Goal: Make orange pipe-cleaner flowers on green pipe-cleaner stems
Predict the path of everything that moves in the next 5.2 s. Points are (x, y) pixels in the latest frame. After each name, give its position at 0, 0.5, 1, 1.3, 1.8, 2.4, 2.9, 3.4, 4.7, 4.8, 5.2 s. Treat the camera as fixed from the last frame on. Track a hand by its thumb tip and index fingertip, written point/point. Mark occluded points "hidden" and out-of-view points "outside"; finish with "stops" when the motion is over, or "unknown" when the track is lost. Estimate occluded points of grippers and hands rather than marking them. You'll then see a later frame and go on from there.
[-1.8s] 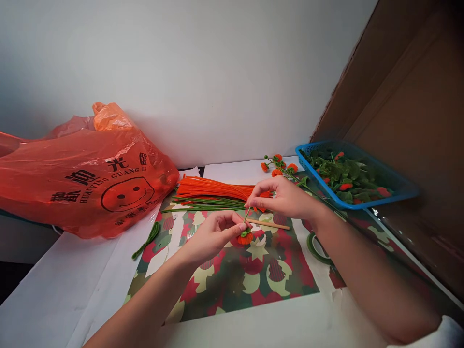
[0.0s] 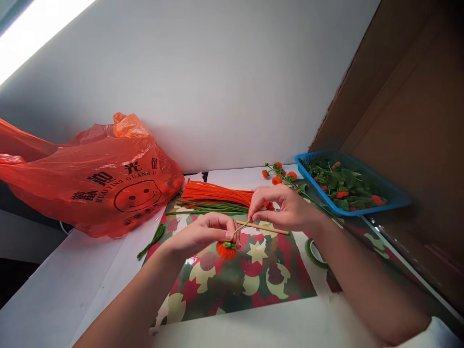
orange pipe-cleaner flower with green stem: (227, 249) hidden hidden hidden hidden (226, 249) (219, 258) (224, 250) (223, 262) stops
left hand: (238, 237)/(230, 245) (230, 229)/(226, 243) (231, 232)/(228, 246) (232, 231)/(228, 244) (229, 229)/(224, 242) (232, 240)/(227, 249) (233, 249)/(224, 254) (237, 241)/(227, 248) (237, 229)/(231, 238) (237, 228)/(233, 238) (240, 222)/(238, 234)
right hand: (251, 217)/(251, 221) (253, 222)/(250, 230) (254, 223)/(253, 230) (253, 218)/(253, 225) (250, 217)/(253, 220) (247, 227)/(259, 224) (251, 230)/(259, 233) (255, 223)/(252, 229) (249, 224)/(242, 225) (250, 222)/(243, 223) (239, 226)/(249, 231)

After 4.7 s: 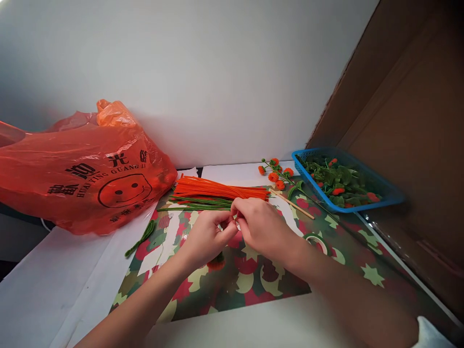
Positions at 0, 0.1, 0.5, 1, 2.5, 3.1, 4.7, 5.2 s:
orange pipe-cleaner flower with green stem: (215, 260) (217, 259) (215, 259) (212, 259) (229, 235) (230, 235) (246, 312) (234, 303)
left hand: (231, 226)/(224, 235) (231, 225)/(226, 236) (234, 218)/(232, 231) (236, 223)/(222, 250) (231, 204)/(231, 206) (234, 205)/(230, 205) (255, 262)/(249, 273) (247, 256)/(246, 266)
right hand: (244, 221)/(236, 222) (245, 218)/(237, 219) (232, 223)/(244, 228) (233, 222)/(240, 238) (245, 206)/(244, 215) (249, 227)/(250, 238) unknown

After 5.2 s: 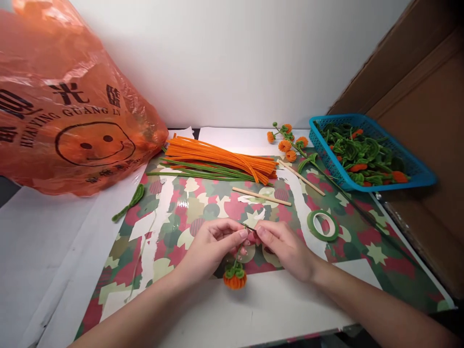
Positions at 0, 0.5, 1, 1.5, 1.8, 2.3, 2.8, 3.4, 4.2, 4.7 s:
orange pipe-cleaner flower with green stem: (235, 276) (232, 274) (229, 277) (230, 276) (230, 277) (231, 277) (233, 277) (233, 277) (232, 269) (253, 265)
small pink-handled scissors: (252, 230) (252, 229) (252, 231) (253, 231) (253, 231) (253, 230) (253, 229) (253, 230) (280, 205) (301, 195)
left hand: (252, 231)/(249, 240) (252, 231)/(248, 241) (255, 234)/(248, 246) (256, 234)/(249, 246) (256, 234)/(249, 246) (256, 234)/(250, 245) (258, 234)/(251, 244) (259, 235)/(251, 246) (247, 225)/(243, 236) (244, 224)/(239, 224)
right hand: (256, 226)/(266, 248) (255, 225)/(269, 246) (254, 227)/(264, 249) (254, 228)/(265, 249) (254, 227)/(263, 250) (255, 225)/(266, 247) (255, 225)/(265, 247) (256, 226)/(265, 249) (280, 204)/(276, 214) (294, 195)/(297, 188)

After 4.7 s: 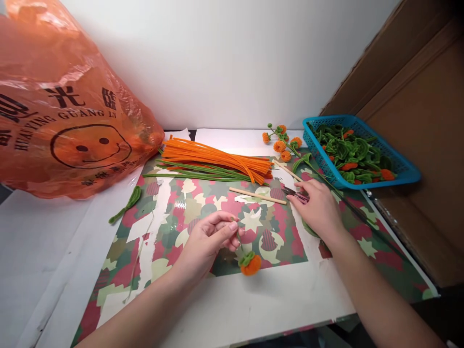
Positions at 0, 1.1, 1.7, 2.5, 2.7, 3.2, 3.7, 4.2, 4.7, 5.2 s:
orange pipe-cleaner flower with green stem: (249, 262) (116, 116) hidden (249, 152) (238, 150) (228, 166) (225, 175) (226, 177) (229, 178) (226, 174)
small pink-handled scissors: (296, 194) (309, 204) stops
left hand: (241, 223)/(236, 224) (13, 151)/(56, 157) unknown
right hand: (289, 194)/(292, 188) (268, 214)/(264, 193) (258, 232)/(253, 216) (260, 159)/(235, 161) (244, 162)/(226, 163) (236, 171)/(232, 170) (231, 179)/(219, 180) (230, 178)/(228, 179) (239, 174)/(237, 183) (238, 168)/(235, 170)

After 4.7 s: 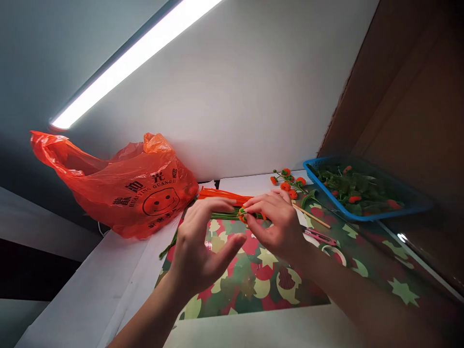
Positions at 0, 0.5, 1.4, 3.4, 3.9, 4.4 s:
left hand: (236, 223)/(231, 212) (246, 221)/(246, 207) (242, 223)/(242, 209) (231, 205)/(234, 203) (255, 206)/(260, 202) (241, 187)/(245, 186)

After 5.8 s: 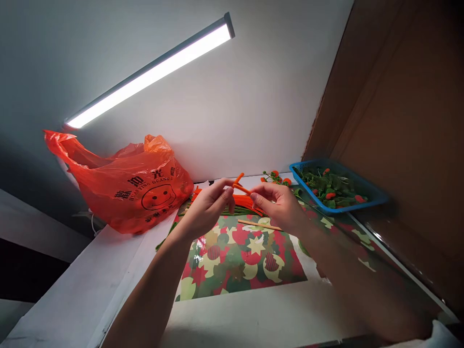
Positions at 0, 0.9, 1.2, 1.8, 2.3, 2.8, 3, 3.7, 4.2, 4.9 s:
orange pipe cleaner: (231, 187) (203, 253) (209, 247) (213, 243) (210, 237) (212, 237) (211, 238) (210, 239) (234, 198) (194, 213)
orange pipe cleaner: (248, 193) (254, 192) (254, 192) (253, 192) (286, 231) (289, 230) (289, 230) (288, 231) (282, 228) (298, 211)
left hand: (235, 189)/(242, 191) (248, 196)/(247, 200) (244, 189)/(246, 197) (245, 189)/(241, 200) (246, 192)/(244, 198) (246, 193)/(244, 197) (245, 191)/(244, 199) (244, 191)/(242, 199) (244, 200)/(238, 209) (241, 195)/(238, 204)
right hand: (250, 194)/(245, 198) (247, 196)/(241, 200) (247, 197)/(242, 199) (249, 195)/(246, 201) (251, 199)/(246, 202) (250, 197)/(252, 204) (250, 198)/(250, 204) (248, 198)/(253, 207) (250, 201)/(251, 209) (246, 197)/(256, 207)

